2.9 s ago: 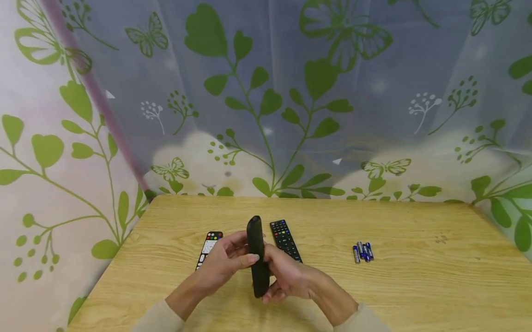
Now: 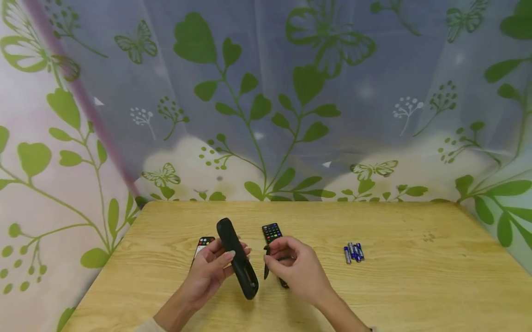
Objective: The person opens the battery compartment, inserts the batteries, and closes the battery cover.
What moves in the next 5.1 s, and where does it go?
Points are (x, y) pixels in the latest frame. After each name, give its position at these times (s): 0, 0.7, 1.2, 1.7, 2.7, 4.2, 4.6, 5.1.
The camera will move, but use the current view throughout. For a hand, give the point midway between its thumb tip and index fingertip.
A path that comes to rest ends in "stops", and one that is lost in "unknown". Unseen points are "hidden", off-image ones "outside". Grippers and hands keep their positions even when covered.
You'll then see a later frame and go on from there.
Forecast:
black battery cover: (267, 264) (370, 237) (395, 250) (392, 256) hidden (389, 253) stops
blue and silver battery: (347, 255) (347, 255) (347, 255) (347, 255) (347, 255) (336, 246) (308, 247) (261, 260)
right hand: (268, 248) (362, 226) (385, 238) (382, 243) (347, 242) (330, 243) (304, 240) (261, 251)

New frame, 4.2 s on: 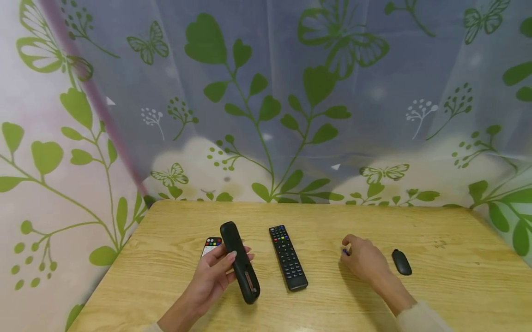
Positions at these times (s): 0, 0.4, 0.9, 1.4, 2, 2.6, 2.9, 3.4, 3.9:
blue and silver battery: (346, 252) (318, 253) (271, 267) (255, 276) (254, 280) (250, 278) stops
right hand: (339, 247) (312, 244) (269, 255) (253, 267) (251, 270) (244, 278) (247, 277) (248, 277) (251, 283)

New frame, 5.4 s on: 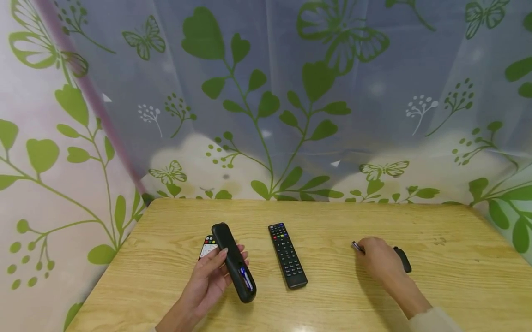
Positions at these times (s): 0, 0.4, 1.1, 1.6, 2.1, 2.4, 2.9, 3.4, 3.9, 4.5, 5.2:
blue and silver battery: (357, 246) (340, 247) (284, 273) (256, 280) (253, 284) (252, 288) (248, 287) (246, 288) (243, 285) (246, 282) (250, 280)
right hand: (351, 249) (335, 248) (283, 271) (258, 278) (252, 281) (252, 284) (250, 283) (252, 286) (250, 285) (252, 283) (285, 262)

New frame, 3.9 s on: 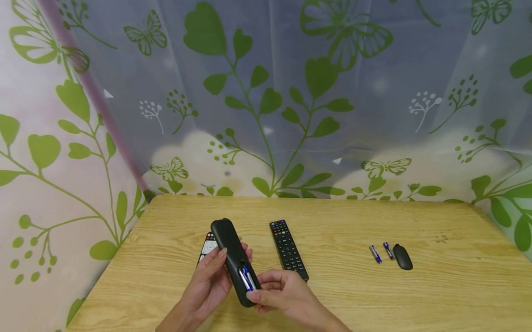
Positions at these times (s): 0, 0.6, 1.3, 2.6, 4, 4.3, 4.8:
black battery cover: (402, 257) (402, 257) (402, 257) (401, 258) (372, 251) (307, 257) (261, 268)
right hand: (251, 282) (254, 279) (286, 259) (388, 237) (360, 241) (303, 250) (257, 263)

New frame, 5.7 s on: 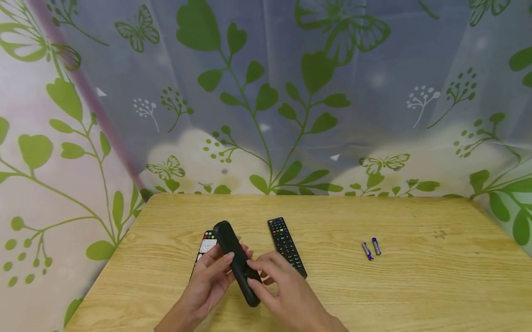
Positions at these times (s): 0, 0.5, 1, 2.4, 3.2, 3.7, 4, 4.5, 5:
rounded black remote control: (238, 264) (237, 260) (237, 260) (242, 253) (244, 261) stops
left hand: (238, 242) (236, 241) (237, 239) (237, 236) (236, 247) (236, 245) (234, 246) (233, 243) (240, 229)
right hand: (248, 267) (245, 270) (249, 267) (249, 254) (248, 261) (248, 264) (248, 264) (247, 263) (267, 244)

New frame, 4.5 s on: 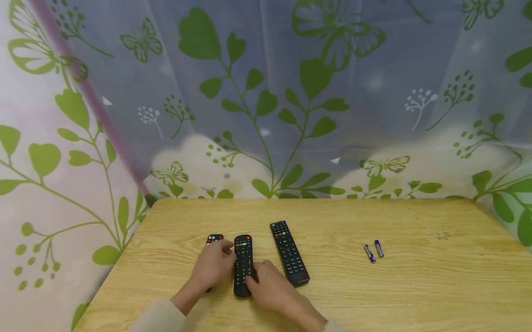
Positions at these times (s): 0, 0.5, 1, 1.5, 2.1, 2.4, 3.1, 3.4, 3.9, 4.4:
long rectangular black remote control: (289, 253) (289, 253) (289, 253) (289, 253) (292, 255) (293, 253) (299, 246) (302, 248) (306, 248) (300, 240)
left hand: (236, 246) (242, 233) (268, 238) (275, 243) (279, 241) (280, 241) (282, 232) (283, 231) (284, 223) (283, 219)
right hand: (250, 266) (269, 246) (304, 237) (300, 244) (295, 246) (296, 246) (299, 236) (301, 234) (298, 232) (291, 236)

